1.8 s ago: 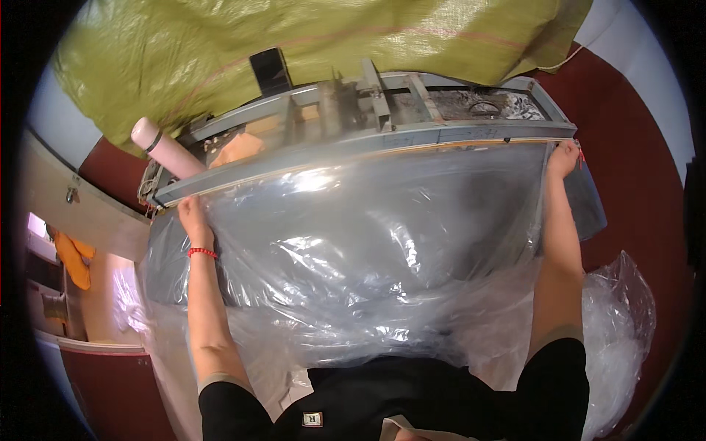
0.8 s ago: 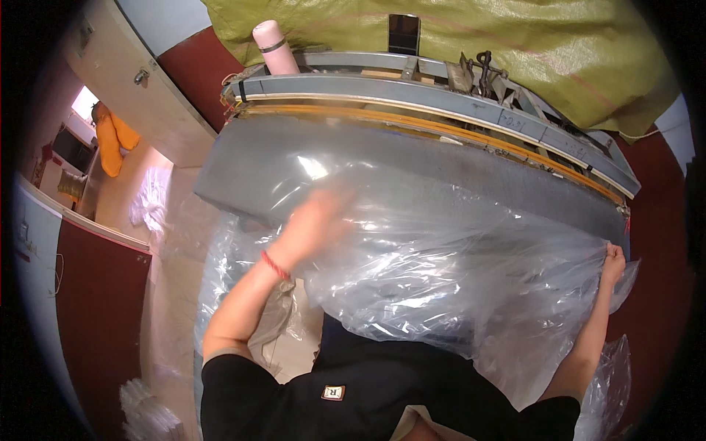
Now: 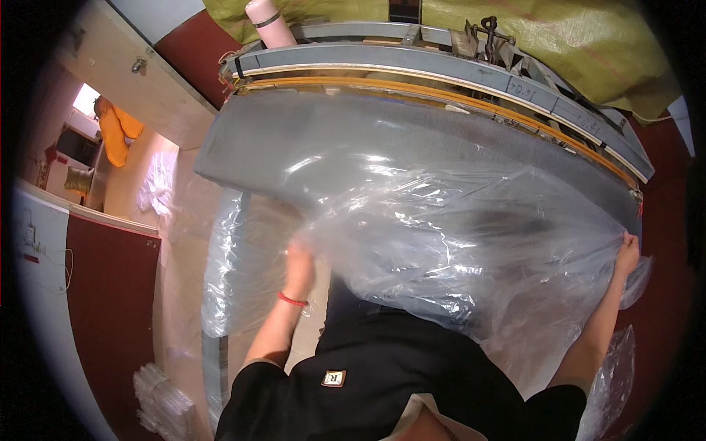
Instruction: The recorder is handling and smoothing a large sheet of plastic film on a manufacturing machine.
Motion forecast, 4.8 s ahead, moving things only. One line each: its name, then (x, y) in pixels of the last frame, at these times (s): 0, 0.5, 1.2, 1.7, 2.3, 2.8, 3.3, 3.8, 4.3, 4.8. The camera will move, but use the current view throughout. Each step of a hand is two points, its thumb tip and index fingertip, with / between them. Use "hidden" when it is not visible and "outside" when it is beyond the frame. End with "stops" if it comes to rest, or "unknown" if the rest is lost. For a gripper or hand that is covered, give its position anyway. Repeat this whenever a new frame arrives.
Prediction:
large clear plastic film sheet: (452, 254) (427, 221) (436, 225) (454, 211) (455, 194) (452, 198) (424, 239) (414, 258) (483, 253) (446, 171)
left hand: (309, 238)/(314, 233) (235, 87)/(230, 90) (328, 116)/(325, 104) (305, 93)/(305, 96) (283, 80)/(284, 86) (280, 95)/(272, 90) (337, 121)/(336, 128) (375, 182)/(367, 175) (310, 262)/(311, 258) (288, 91)/(282, 69)
right hand: (629, 232)/(629, 239) (626, 230)/(627, 238) (637, 253)/(634, 254) (642, 234)/(641, 233) (620, 174)/(620, 179) (622, 185)/(620, 191) (608, 285)/(609, 287) (391, 149)/(383, 138) (645, 147)/(636, 138) (619, 189)/(614, 186)

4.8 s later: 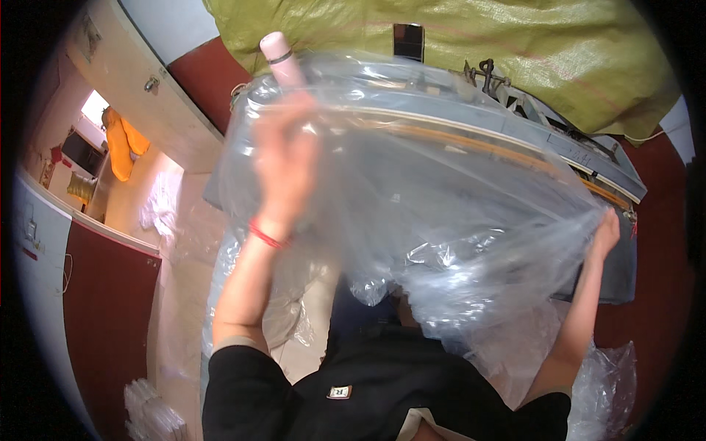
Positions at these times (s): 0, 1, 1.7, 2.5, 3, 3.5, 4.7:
large clear plastic film sheet: (441, 209) (428, 243) (459, 261) (459, 270) (475, 277) (433, 252) (477, 235)
left hand: (297, 138)/(292, 116) (285, 160)/(276, 146) (318, 237)/(331, 237) (364, 261)/(383, 252) (317, 288)/(331, 269) (326, 209)/(337, 186) (301, 124)/(307, 127)
right hand: (610, 211)/(606, 208) (631, 263)/(632, 267) (631, 260)/(629, 268) (631, 258)/(629, 265) (630, 259)/(630, 261) (631, 260)/(630, 266) (642, 230)/(639, 228)

